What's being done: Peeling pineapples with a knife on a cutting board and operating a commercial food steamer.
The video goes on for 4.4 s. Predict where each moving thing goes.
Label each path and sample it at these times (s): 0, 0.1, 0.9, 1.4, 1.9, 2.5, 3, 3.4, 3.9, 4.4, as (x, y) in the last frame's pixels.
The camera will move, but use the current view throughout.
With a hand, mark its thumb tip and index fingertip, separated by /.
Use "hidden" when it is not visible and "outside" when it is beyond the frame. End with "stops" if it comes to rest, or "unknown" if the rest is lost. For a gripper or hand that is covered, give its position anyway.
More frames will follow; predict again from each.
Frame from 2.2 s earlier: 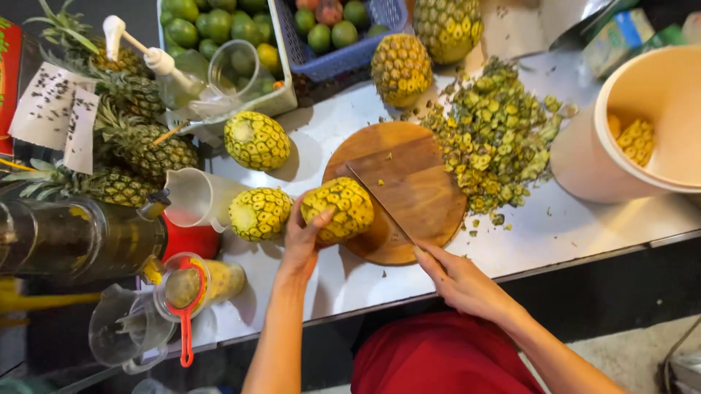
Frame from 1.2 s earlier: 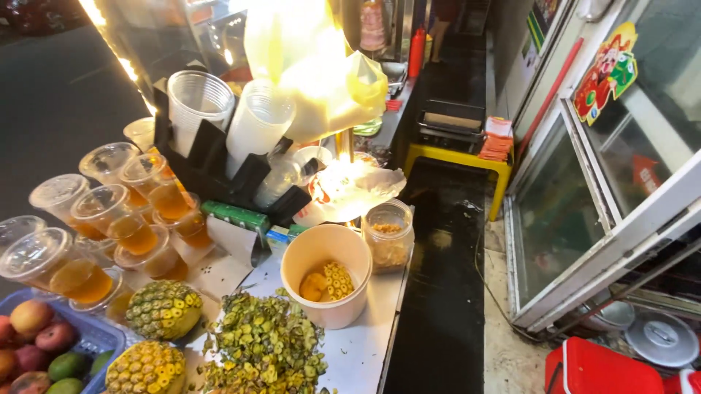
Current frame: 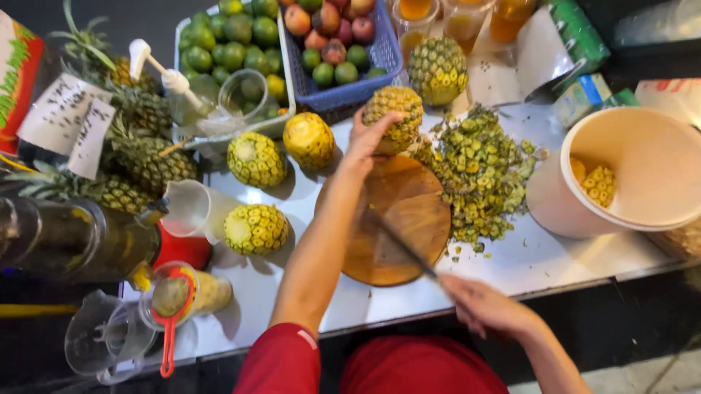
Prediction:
large kitchen knife: (407, 251) (431, 214) (457, 242) (411, 240) (407, 227) (411, 236) (417, 243) (409, 214) (438, 212) (405, 248)
partly peeled pineapple: (393, 118) (372, 127) (411, 197) (411, 200) (411, 191) (408, 194) (408, 193) (409, 195) (421, 196) (415, 200)
left hand: (397, 116)/(374, 104) (369, 129)/(348, 114) (406, 228)/(383, 177) (385, 216)/(366, 188) (389, 215)/(367, 190) (386, 215)/(365, 194) (385, 214)/(366, 192) (383, 213)/(366, 192) (387, 224)/(374, 185) (385, 219)/(363, 193)
right hand: (449, 287)/(434, 277) (454, 257)/(450, 279) (455, 259)/(459, 232) (434, 296)/(438, 259) (432, 276)/(433, 247) (441, 283)/(437, 256) (451, 294)/(441, 275) (438, 256)/(430, 243) (453, 259)/(448, 244) (436, 312)/(439, 274)

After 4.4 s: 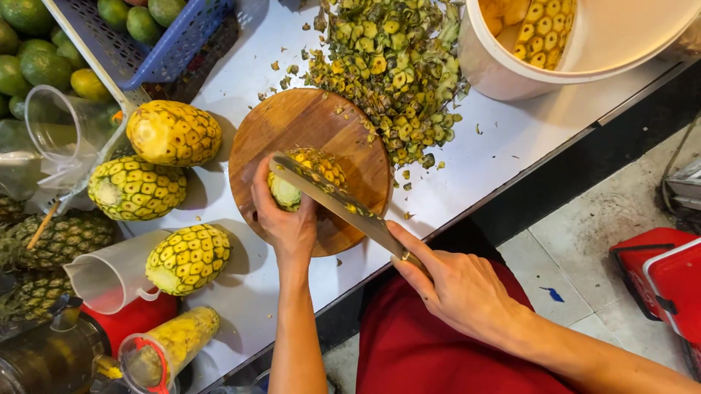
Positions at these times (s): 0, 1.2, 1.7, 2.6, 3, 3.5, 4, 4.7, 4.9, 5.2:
large kitchen knife: (344, 208) (349, 190) (348, 177) (332, 183) (322, 179) (324, 164) (360, 191) (335, 187) (343, 202) (302, 170)
left hand: (310, 178)/(271, 157) (310, 178)/(274, 156) (309, 178)/(275, 158) (320, 184)/(273, 150) (324, 180)/(271, 150) (315, 181)/(272, 156) (317, 185)/(277, 157) stops
right hand: (402, 268)/(394, 221) (406, 241)/(390, 206) (397, 222)/(385, 191) (389, 238)/(381, 200) (376, 231)/(368, 190) (383, 219)/(373, 186) (400, 228)/(391, 207) (390, 242)/(384, 203) (402, 259)/(392, 213) (368, 230)/(361, 189)

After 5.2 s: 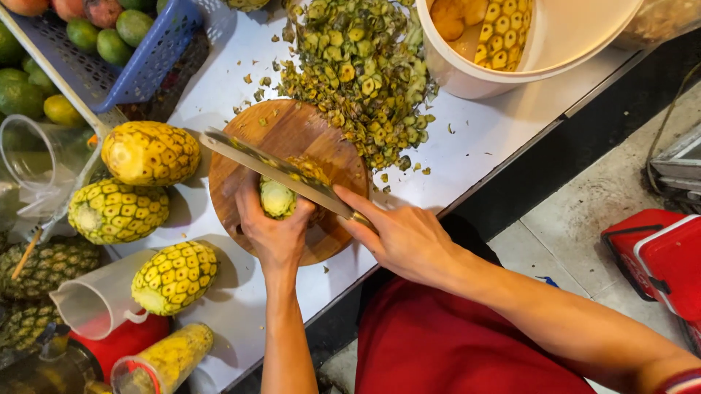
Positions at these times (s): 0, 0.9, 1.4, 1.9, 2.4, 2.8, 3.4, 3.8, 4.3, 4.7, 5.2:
large kitchen knife: (285, 177) (341, 184) (348, 143) (326, 208) (291, 175) (303, 166) (345, 158) (325, 211) (331, 201) (328, 188) (317, 173)
left hand: (307, 194)/(258, 166) (304, 189)/(265, 162) (300, 210)/(262, 160) (305, 199)/(260, 176) (307, 201)/(262, 177) (304, 199)/(266, 170) (308, 216)/(274, 162) (306, 201)/(258, 178) (307, 201)/(262, 176) (305, 199)/(263, 175) (306, 210)/(270, 178)
right hand: (354, 232)/(346, 191) (380, 215)/(367, 196) (386, 199)/(380, 178) (383, 259)/(375, 216) (352, 219)/(341, 184) (362, 211)/(355, 191) (385, 203)/(377, 183) (388, 262)/(376, 219) (384, 243)/(370, 202) (380, 228)/(365, 198) (362, 204)/(357, 193)

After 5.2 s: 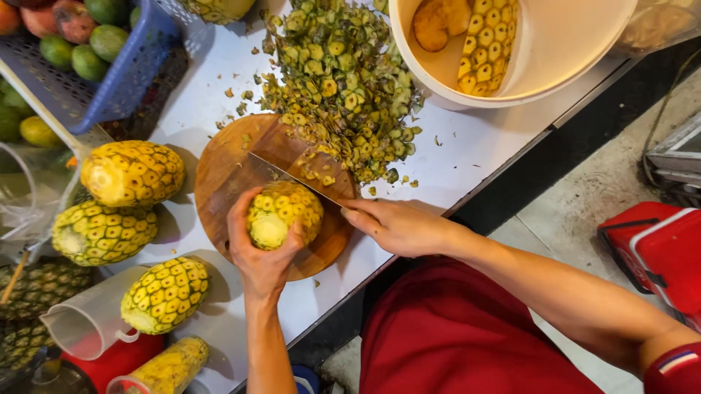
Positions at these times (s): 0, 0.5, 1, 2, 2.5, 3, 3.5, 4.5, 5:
large kitchen knife: (307, 185) (316, 216) (280, 206) (308, 191) (323, 181) (354, 118) (335, 160) (304, 218) (281, 203)
partly peeled pineapple: (284, 216) (280, 213) (281, 214) (285, 214) (300, 215) (294, 220) (286, 218) (289, 208) (289, 209)
left hand: (296, 225)/(257, 193) (298, 218)/(253, 190) (299, 219)/(252, 191) (300, 217)/(260, 190) (313, 221)/(273, 191) (312, 227)/(255, 180) (305, 219)/(253, 190) (316, 222)/(250, 185) (313, 224)/(261, 190)
right hand: (353, 217)/(348, 203) (376, 266)/(363, 222) (350, 257)/(338, 215) (360, 230)/(349, 201) (371, 224)/(369, 212) (392, 167)/(390, 161) (387, 219)/(384, 176) (367, 268)/(354, 228) (355, 246)/(342, 208)

